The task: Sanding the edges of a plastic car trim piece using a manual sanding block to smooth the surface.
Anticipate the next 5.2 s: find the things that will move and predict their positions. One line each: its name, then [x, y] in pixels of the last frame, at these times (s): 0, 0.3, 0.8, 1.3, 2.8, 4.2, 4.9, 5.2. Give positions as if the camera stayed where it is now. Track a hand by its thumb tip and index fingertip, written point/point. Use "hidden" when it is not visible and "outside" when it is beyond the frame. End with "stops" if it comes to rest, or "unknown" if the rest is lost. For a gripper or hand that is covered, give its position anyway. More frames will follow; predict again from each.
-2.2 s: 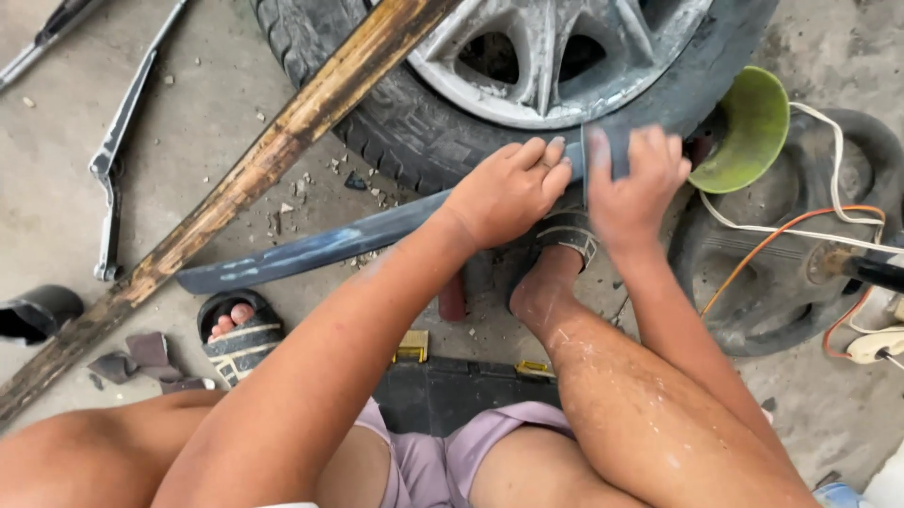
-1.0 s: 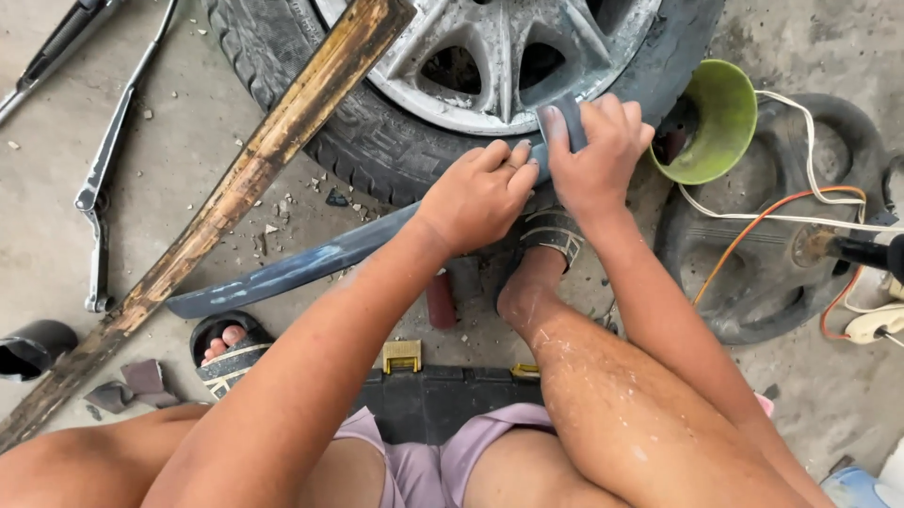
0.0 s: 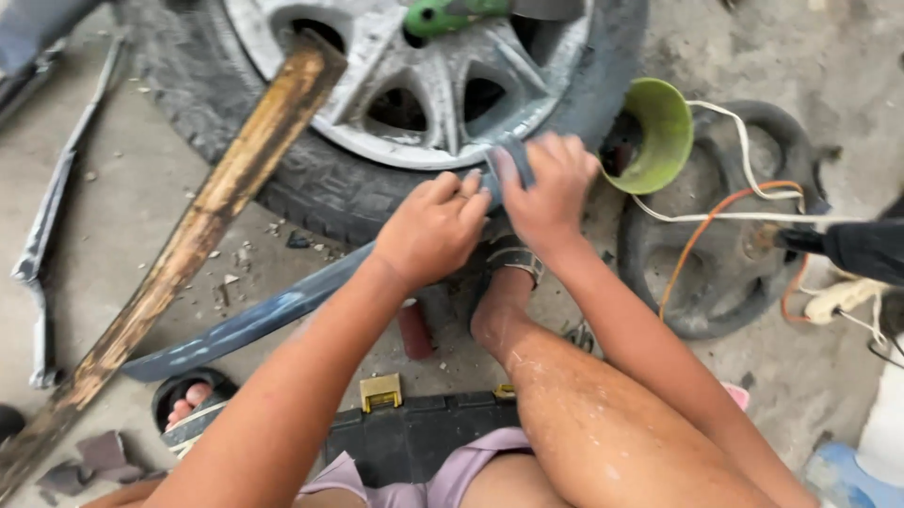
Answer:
long curved blue-gray plastic car trim: [333, 277] [332, 278] [337, 274] [334, 276] [331, 277] [345, 270] [312, 286] [300, 292]
gray sanding block: [513, 164] [517, 187] [516, 154] [520, 180] [524, 190] [557, 173] [538, 193] [535, 200]
left hand: [484, 211]/[479, 194] [483, 213]/[479, 195] [485, 212]/[479, 194] [485, 211]/[480, 195] [485, 206]/[480, 200] [483, 213]/[492, 170] [471, 232]/[482, 195] [476, 235]/[478, 199]
right hand: [495, 154]/[524, 174] [500, 170]/[528, 194] [505, 145]/[530, 169] [502, 170]/[532, 194] [508, 179]/[540, 205] [550, 156]/[562, 189] [529, 189]/[527, 198] [525, 195]/[534, 212]

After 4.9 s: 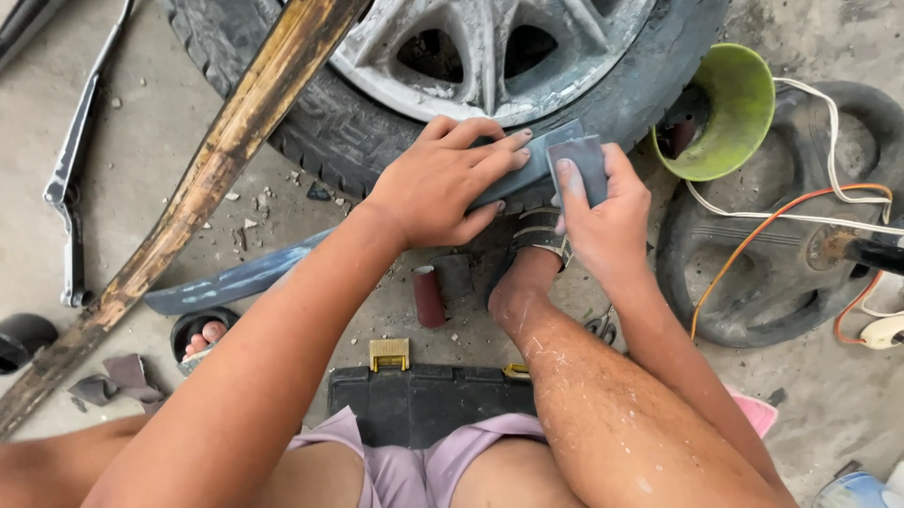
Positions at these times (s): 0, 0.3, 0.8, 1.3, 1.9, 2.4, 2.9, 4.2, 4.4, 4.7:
gray sanding block: [581, 168] [576, 175] [576, 156] [580, 171] [582, 170] [581, 156] [575, 150] [576, 147] [580, 154] [580, 157]
right hand: [571, 163]/[567, 173] [566, 168]/[573, 189] [556, 148]/[567, 168] [579, 162]/[589, 178] [576, 163]/[587, 185] [577, 148]/[587, 170] [571, 143]/[579, 159] [559, 139]/[570, 166] [575, 147]/[588, 170] [567, 143]/[584, 168]

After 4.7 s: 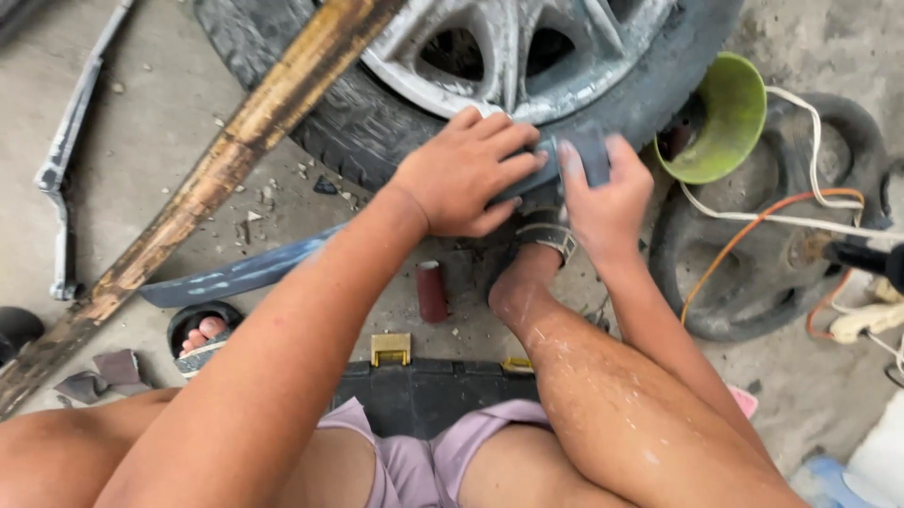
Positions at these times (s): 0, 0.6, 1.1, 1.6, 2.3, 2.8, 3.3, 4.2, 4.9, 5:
long curved blue-gray plastic car trim: [329, 237] [330, 238] [329, 239] [328, 239] [328, 240] [335, 234] [366, 232] [364, 235] [371, 234] [363, 237]
gray sanding block: [585, 159] [592, 172] [580, 162] [638, 145] [595, 162] [611, 175] [603, 179] [591, 177] [600, 145] [596, 166]
left hand: [518, 205]/[520, 168] [517, 204]/[523, 168] [517, 203]/[522, 168] [518, 203]/[524, 167] [517, 205]/[522, 168] [516, 210]/[529, 180] [505, 179]/[520, 160] [509, 169]/[528, 153] [521, 163]/[524, 162] [523, 166]/[522, 164]
right hand: [572, 146]/[588, 170] [572, 163]/[579, 183] [575, 151]/[582, 171] [624, 132]/[628, 149] [585, 160]/[612, 135] [608, 164]/[610, 162] [591, 169]/[602, 159] [583, 164]/[615, 125] [595, 124]/[634, 85] [590, 150]/[629, 116]

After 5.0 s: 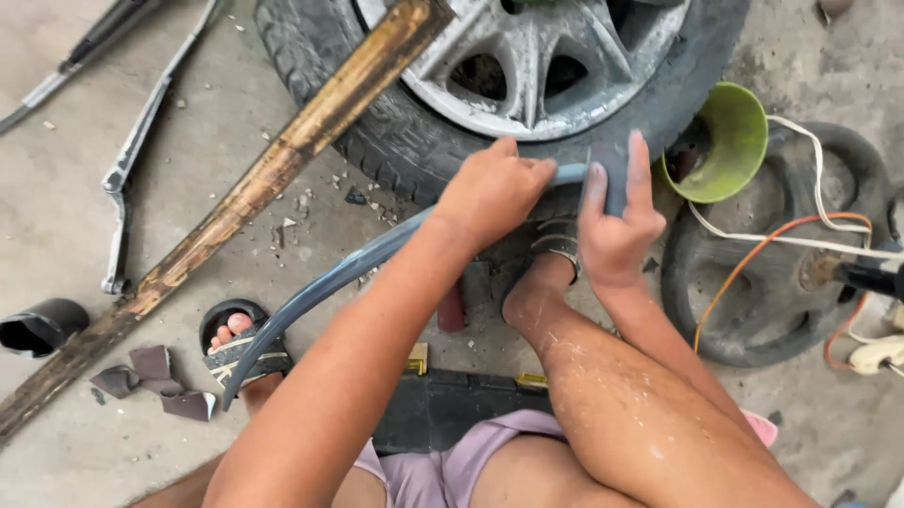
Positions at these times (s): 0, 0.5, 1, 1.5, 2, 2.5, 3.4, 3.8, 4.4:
gray sanding block: [609, 176] [618, 161] [633, 158] [618, 169] [609, 174] [606, 166] [596, 164] [651, 176] [617, 165]
right hand: [604, 162]/[639, 131] [616, 139]/[658, 108] [627, 140]/[672, 106] [607, 155]/[642, 116] [598, 163]/[619, 124] [593, 160]/[609, 118] [580, 155]/[599, 117] [633, 162]/[657, 117] [586, 163]/[618, 123]

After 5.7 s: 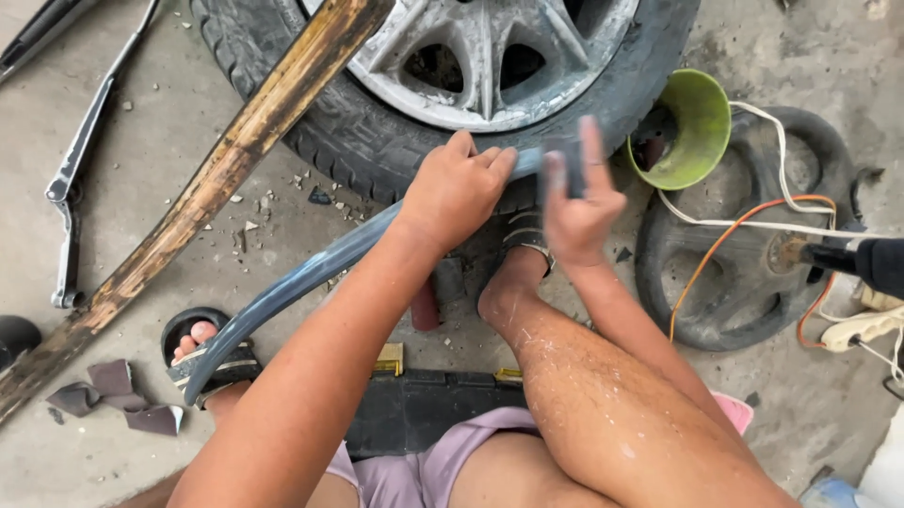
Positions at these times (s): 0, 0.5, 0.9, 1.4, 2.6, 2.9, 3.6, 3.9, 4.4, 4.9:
long curved blue-gray plastic car trim: [360, 240] [361, 240] [365, 240] [375, 247] [307, 256] [307, 258] [312, 253] [315, 255] [321, 252] [322, 251]
gray sanding block: [564, 167] [578, 158] [568, 168] [608, 151] [552, 170] [575, 149] [557, 153] [555, 152] [590, 166] [574, 165]
left hand: [495, 172]/[506, 154] [495, 172]/[509, 151] [527, 192]/[518, 151] [512, 196]/[516, 161] [503, 213]/[478, 177] [504, 215]/[479, 178] [506, 214]/[508, 175] stops
right hand: [556, 149]/[589, 112] [568, 142]/[598, 107] [558, 153]/[578, 118] [600, 138]/[631, 102] [537, 152]/[556, 123] [567, 131]/[586, 103] [547, 133]/[565, 109] [548, 134]/[560, 108] [552, 201]/[608, 124] [564, 200]/[562, 159]

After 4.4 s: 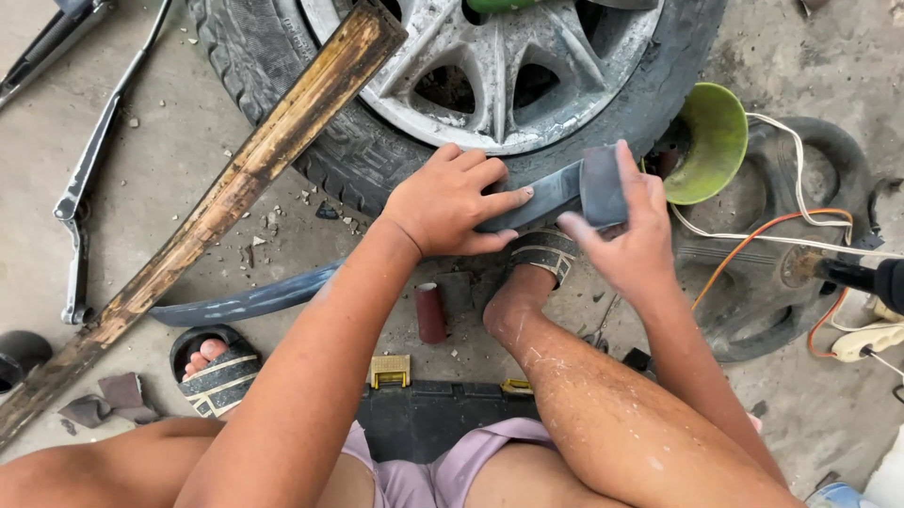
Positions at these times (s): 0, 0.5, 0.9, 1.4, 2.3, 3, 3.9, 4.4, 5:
gray sanding block: [603, 186] [586, 186] [557, 181] [553, 171] [555, 180] [558, 193] [572, 190] [574, 168] [565, 189]
left hand: [519, 234]/[521, 195] [519, 231]/[521, 195] [514, 235]/[516, 195] [514, 234]/[503, 189] [511, 235]/[500, 188] [515, 235]/[495, 191] [517, 236]/[486, 195] stops
right hand: [563, 221]/[622, 143] [576, 220]/[574, 180] [555, 214]/[542, 179] [563, 201]/[544, 168] [562, 209]/[547, 178] [549, 215]/[551, 186] [565, 193]/[550, 169] [574, 182]/[563, 160] [578, 184]/[566, 165]

